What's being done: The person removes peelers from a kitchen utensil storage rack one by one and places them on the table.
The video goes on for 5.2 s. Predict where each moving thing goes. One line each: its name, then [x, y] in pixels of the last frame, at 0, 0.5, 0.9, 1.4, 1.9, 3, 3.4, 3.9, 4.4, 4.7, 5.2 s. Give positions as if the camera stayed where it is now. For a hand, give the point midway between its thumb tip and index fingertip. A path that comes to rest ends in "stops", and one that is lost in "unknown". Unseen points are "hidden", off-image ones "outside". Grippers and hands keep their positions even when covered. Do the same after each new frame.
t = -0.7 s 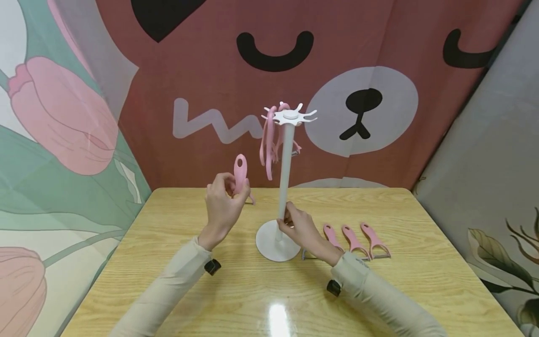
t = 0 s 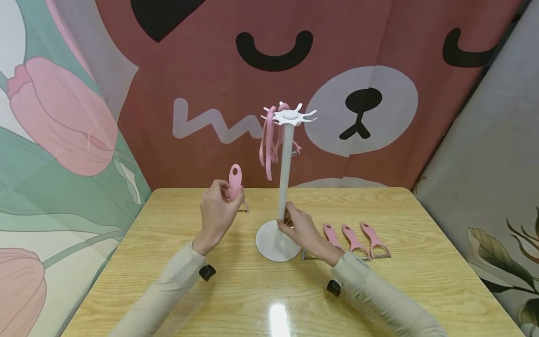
pink peeler: [236, 189] [238, 196] [238, 202] [239, 210] [239, 223] [240, 237] stops
left hand: [238, 189] [238, 195] [239, 202] [239, 210] [239, 222] [240, 234] [241, 237] [240, 238] [240, 236] [239, 228] [242, 220]

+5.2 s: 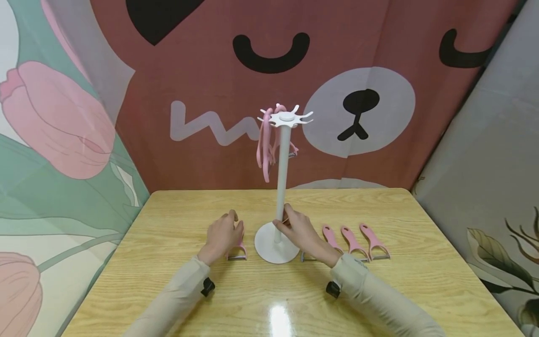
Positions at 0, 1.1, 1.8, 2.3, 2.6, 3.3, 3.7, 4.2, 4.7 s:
left hand: [241, 222] [247, 203] [246, 192] [246, 185] [246, 178] [248, 166] [256, 162] [261, 155] [267, 151]

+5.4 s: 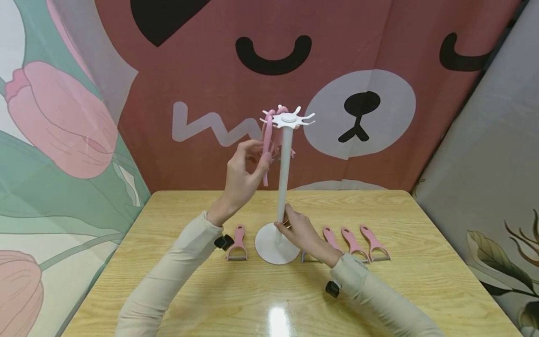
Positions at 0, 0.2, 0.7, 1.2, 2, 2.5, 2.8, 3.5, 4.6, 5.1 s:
pink peeler: [267, 148] [267, 148] [267, 148] [260, 145] [253, 147] [246, 155] [245, 158] [238, 168] [224, 179] [221, 183]
left hand: [268, 150] [268, 150] [267, 148] [261, 144] [253, 147] [247, 153] [245, 157] [239, 168] [224, 178] [221, 182]

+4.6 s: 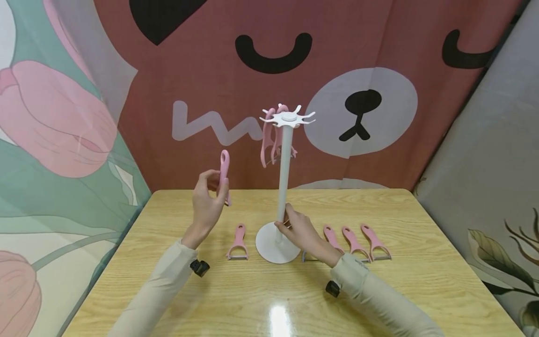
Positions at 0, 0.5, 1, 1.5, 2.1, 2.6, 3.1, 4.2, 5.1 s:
pink peeler: [224, 178] [221, 182] [219, 188] [220, 191] [218, 197] [218, 204] [216, 214] [219, 233] [220, 237]
left hand: [225, 177] [222, 182] [220, 187] [220, 190] [220, 196] [221, 202] [220, 211] [223, 232] [222, 237]

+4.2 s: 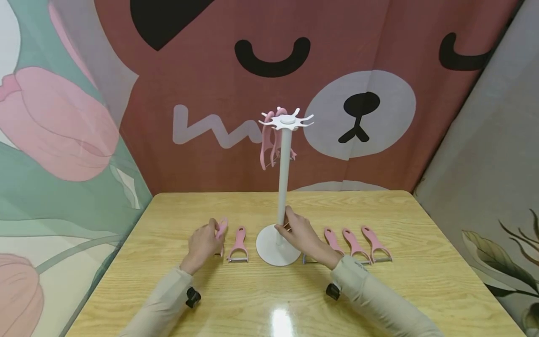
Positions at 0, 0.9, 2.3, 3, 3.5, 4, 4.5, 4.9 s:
pink peeler: [219, 236] [220, 240] [221, 240] [219, 247] stops
left hand: [223, 235] [222, 240] [222, 238] [228, 229] [228, 228] [235, 222] [240, 212] [242, 208]

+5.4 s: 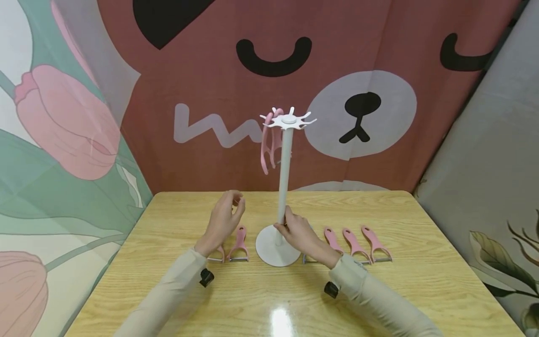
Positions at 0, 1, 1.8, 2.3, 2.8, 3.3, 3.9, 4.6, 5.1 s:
pink peeler: [264, 142] [264, 142] [264, 142] [264, 142] [264, 143] [264, 143] [262, 140] [256, 141] [250, 143]
left hand: [245, 199] [244, 178] [255, 160] [261, 150] [265, 147] [264, 147] [262, 144] [256, 145] [250, 147]

